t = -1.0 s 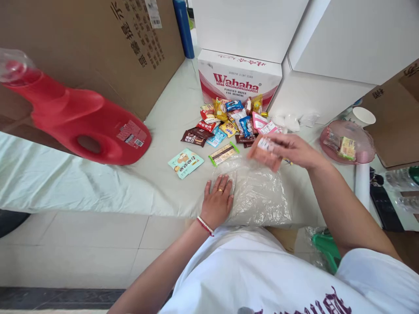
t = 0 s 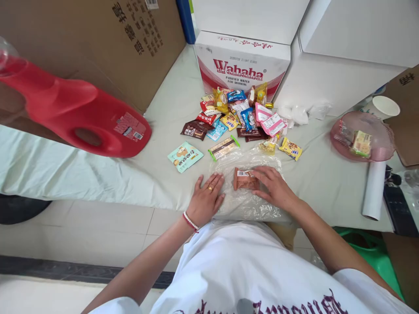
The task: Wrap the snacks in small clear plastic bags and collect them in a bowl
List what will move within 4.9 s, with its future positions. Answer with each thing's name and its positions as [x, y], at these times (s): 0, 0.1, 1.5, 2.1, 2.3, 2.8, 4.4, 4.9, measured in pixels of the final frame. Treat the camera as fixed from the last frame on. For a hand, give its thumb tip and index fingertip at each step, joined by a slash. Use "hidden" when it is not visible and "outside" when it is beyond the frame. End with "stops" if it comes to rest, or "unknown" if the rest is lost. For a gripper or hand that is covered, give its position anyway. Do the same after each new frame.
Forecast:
small clear plastic bag: [250, 185] [250, 185] [247, 171] [239, 174] [244, 179] [250, 180] hidden hidden
left hand: [223, 194]/[229, 178] [222, 194]/[229, 178] [211, 181]/[218, 171] [239, 190]/[248, 188] [217, 181]/[225, 181] [223, 185]/[224, 186] [234, 182]/[228, 177] [222, 190]/[224, 187]
right hand: [252, 189]/[247, 172] [251, 190]/[246, 173] [254, 153]/[251, 144] [250, 184]/[245, 185] [251, 188]/[239, 188] [254, 193]/[240, 191] unknown

